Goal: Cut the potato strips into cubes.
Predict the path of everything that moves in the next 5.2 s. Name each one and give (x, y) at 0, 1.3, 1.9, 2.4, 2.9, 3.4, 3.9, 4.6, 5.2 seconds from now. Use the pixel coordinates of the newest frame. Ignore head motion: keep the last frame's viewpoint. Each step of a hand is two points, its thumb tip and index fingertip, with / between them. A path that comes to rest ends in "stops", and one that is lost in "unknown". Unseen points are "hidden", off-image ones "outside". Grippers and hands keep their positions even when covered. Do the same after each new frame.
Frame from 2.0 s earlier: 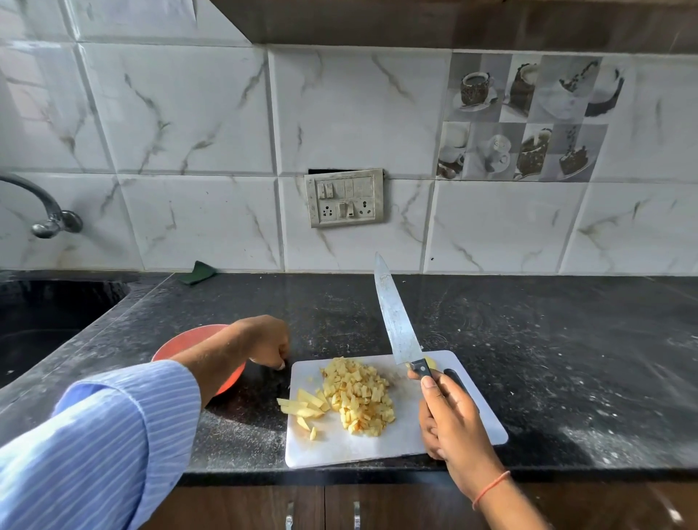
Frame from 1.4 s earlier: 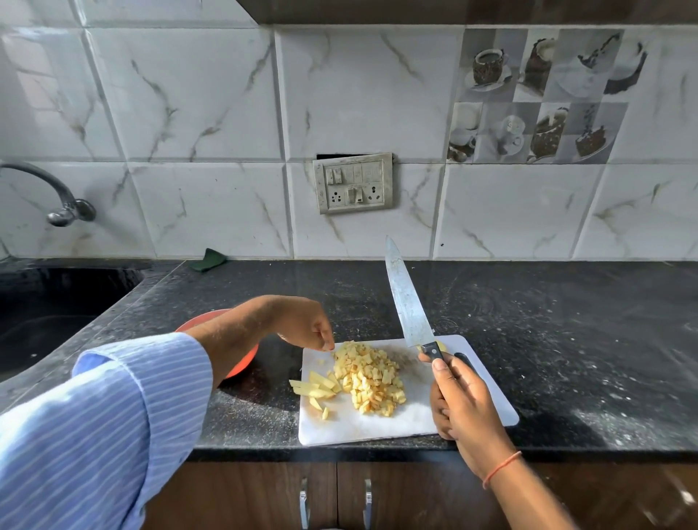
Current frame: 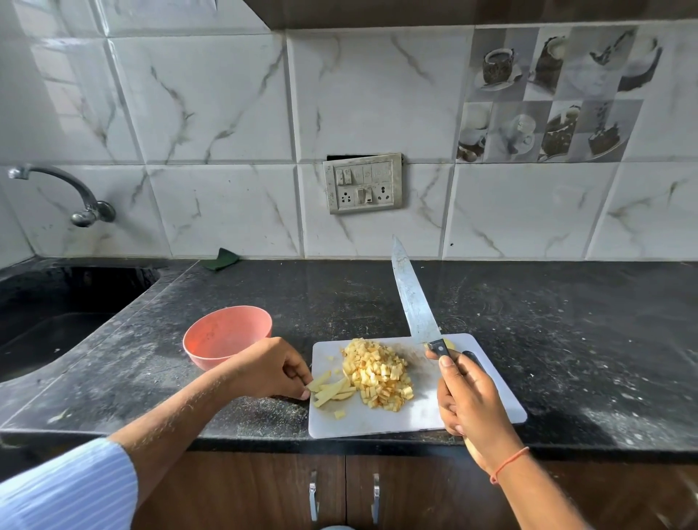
large kitchen knife: (420, 315) (408, 321) (346, 375) (343, 373) (340, 375) (342, 381) (341, 375) (341, 374) (344, 369)
left hand: (307, 396)/(312, 385) (338, 395)/(336, 374) (335, 396)/(332, 377) (336, 395)/(334, 367) (334, 394)/(335, 380) (334, 394)/(337, 378) (338, 386)/(340, 373) stops
right hand: (444, 358)/(426, 352) (430, 362)/(417, 360) (377, 398)/(378, 378) (362, 398)/(367, 378) (358, 405)/(369, 362) (369, 419)/(369, 365) (364, 412)/(362, 368) (367, 394)/(364, 361) (377, 412)/(365, 362)

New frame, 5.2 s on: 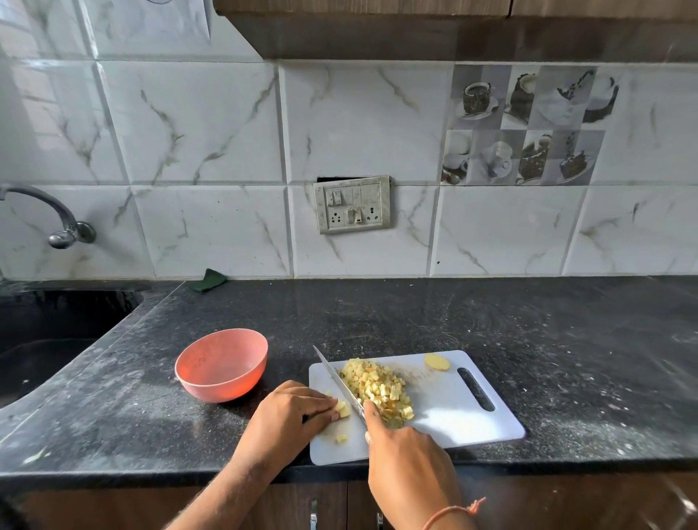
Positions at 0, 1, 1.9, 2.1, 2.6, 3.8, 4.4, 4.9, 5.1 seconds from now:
large kitchen knife: (346, 391) (341, 398) (345, 396) (340, 401) (349, 402) (339, 403) (339, 393) (321, 387) (337, 398)
right hand: (380, 434)/(367, 383) (382, 453)/(362, 393) (367, 424)/(370, 379) (362, 434)/(361, 387) (377, 435)/(375, 385) (372, 443)/(362, 386) (362, 420)/(364, 378) (353, 428)/(344, 380) (368, 437)/(361, 388)

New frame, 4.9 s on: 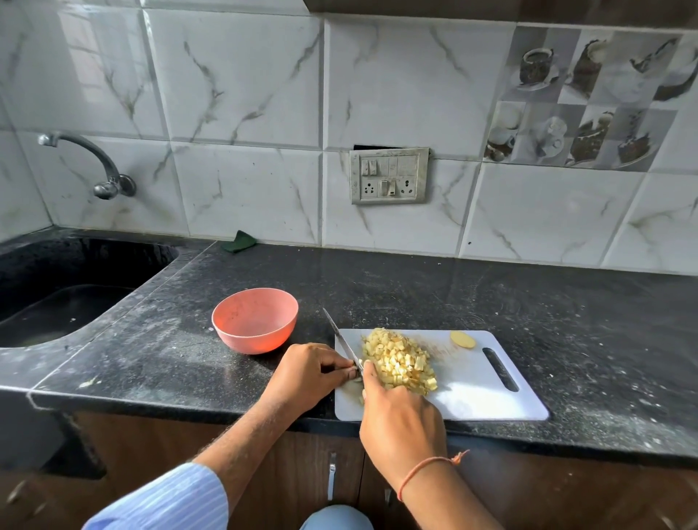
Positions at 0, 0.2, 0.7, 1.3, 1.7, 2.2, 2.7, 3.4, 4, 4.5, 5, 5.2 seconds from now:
large kitchen knife: (350, 350) (366, 361) (375, 350) (363, 359) (351, 354) (371, 352) (349, 353) (420, 308) (417, 310) (423, 302) (419, 306) (427, 303)
left hand: (354, 372)/(354, 366) (356, 370)/(356, 361) (344, 359)/(349, 357) (345, 370)/(344, 364) (346, 374)/(346, 365) (352, 372)/(349, 365) (351, 372)/(346, 366) (354, 341)/(360, 344) (403, 274)/(406, 273) (409, 314)/(415, 311) (393, 270)/(396, 281) (399, 295)/(404, 303)
right hand: (379, 391)/(372, 345) (393, 400)/(389, 355) (396, 380)/(398, 348) (382, 385)/(385, 352) (376, 381)/(373, 341) (394, 377)/(395, 340) (377, 384)/(369, 343) (448, 346)/(443, 326) (447, 342)/(434, 343) (450, 336)/(435, 341) (450, 340)/(437, 348) (455, 338)/(440, 342)

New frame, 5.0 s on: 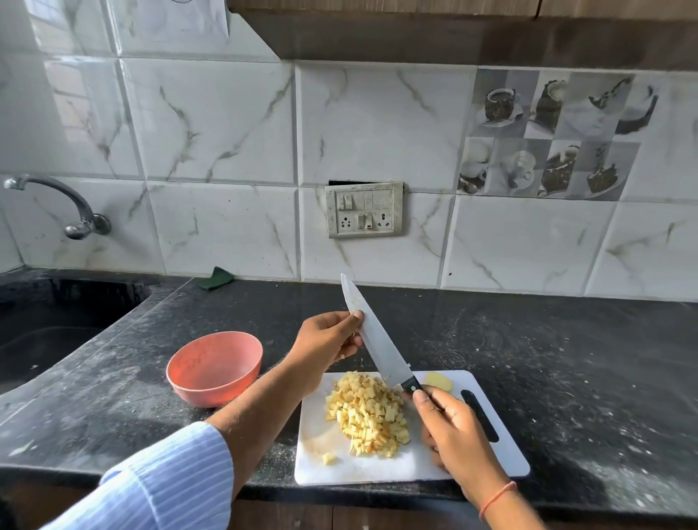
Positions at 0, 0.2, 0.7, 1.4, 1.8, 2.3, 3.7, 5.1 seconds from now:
large kitchen knife: (384, 352) (393, 347) (394, 348) (397, 346) (397, 347) (404, 347) (411, 344) (454, 337)
left hand: (360, 311)/(364, 323) (366, 338)/(372, 346) (388, 373)/(388, 367) (405, 338)/(413, 355) (405, 330)/(419, 355) (397, 334)/(399, 364) (353, 403)/(356, 388) (442, 387)/(437, 371)
right hand: (418, 389)/(403, 398) (423, 386)/(407, 391) (424, 389)/(408, 390) (429, 382)/(416, 401) (437, 383)/(421, 404) (437, 383)/(419, 398) (439, 385)/(423, 402) (473, 377)/(448, 391)

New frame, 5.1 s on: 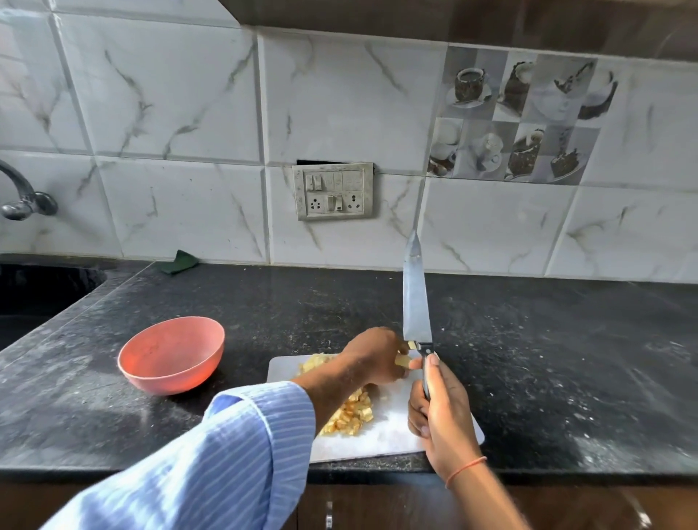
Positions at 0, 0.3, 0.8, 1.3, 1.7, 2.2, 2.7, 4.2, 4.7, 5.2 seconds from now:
large kitchen knife: (417, 317) (403, 318) (294, 400) (309, 406) (311, 392) (295, 413) (302, 402) (290, 397) (293, 391) (280, 391)
oval potato slice: (404, 361) (345, 330) (243, 351) (269, 386) (277, 387) (253, 374) (278, 403) stops
left hand: (406, 366)/(402, 351) (357, 332)/(339, 334) (255, 343)/(254, 354) (292, 376)/(268, 384) (282, 395)/(278, 361) (265, 374)/(249, 391) (289, 409)/(288, 374) (288, 407)/(281, 378) (288, 408)/(280, 379) (289, 409)/(281, 384)
right hand: (434, 356)/(410, 370) (421, 359)/(401, 373) (322, 421)/(328, 446) (334, 430)/(337, 410) (338, 423)/(335, 428) (312, 436)/(322, 411) (320, 430)/(328, 407) (308, 429)/(316, 389) (312, 425)/(324, 379) (306, 428)/(308, 382)

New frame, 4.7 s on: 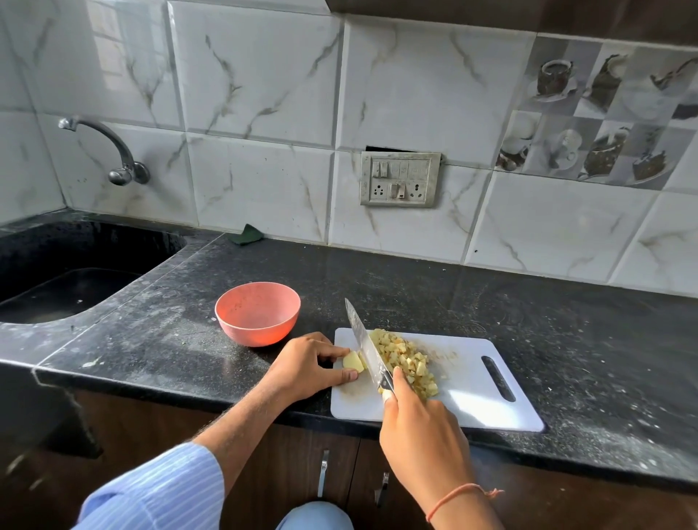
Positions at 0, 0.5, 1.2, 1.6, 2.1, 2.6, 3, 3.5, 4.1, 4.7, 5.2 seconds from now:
large kitchen knife: (372, 354) (356, 354) (362, 361) (366, 356) (353, 359) (363, 369) (366, 358) (356, 366) (387, 326) (415, 316) (415, 319)
left hand: (357, 372)/(347, 347) (358, 373)/(348, 351) (358, 373)/(347, 349) (351, 377)/(346, 357) (340, 373)/(348, 372) (342, 373)/(352, 367) (343, 374)/(350, 367) (342, 373)/(348, 363) (344, 375)/(351, 362) (348, 360)/(359, 347) (356, 371)/(362, 362)
right hand: (390, 385)/(399, 348) (380, 389)/(380, 350) (380, 389)/(387, 355) (384, 383)/(393, 347) (373, 386)/(374, 355) (381, 398)/(389, 361) (384, 389)/(393, 347) (379, 406)/(378, 358) (418, 360)/(409, 337) (438, 364)/(439, 340) (441, 368)/(439, 340)

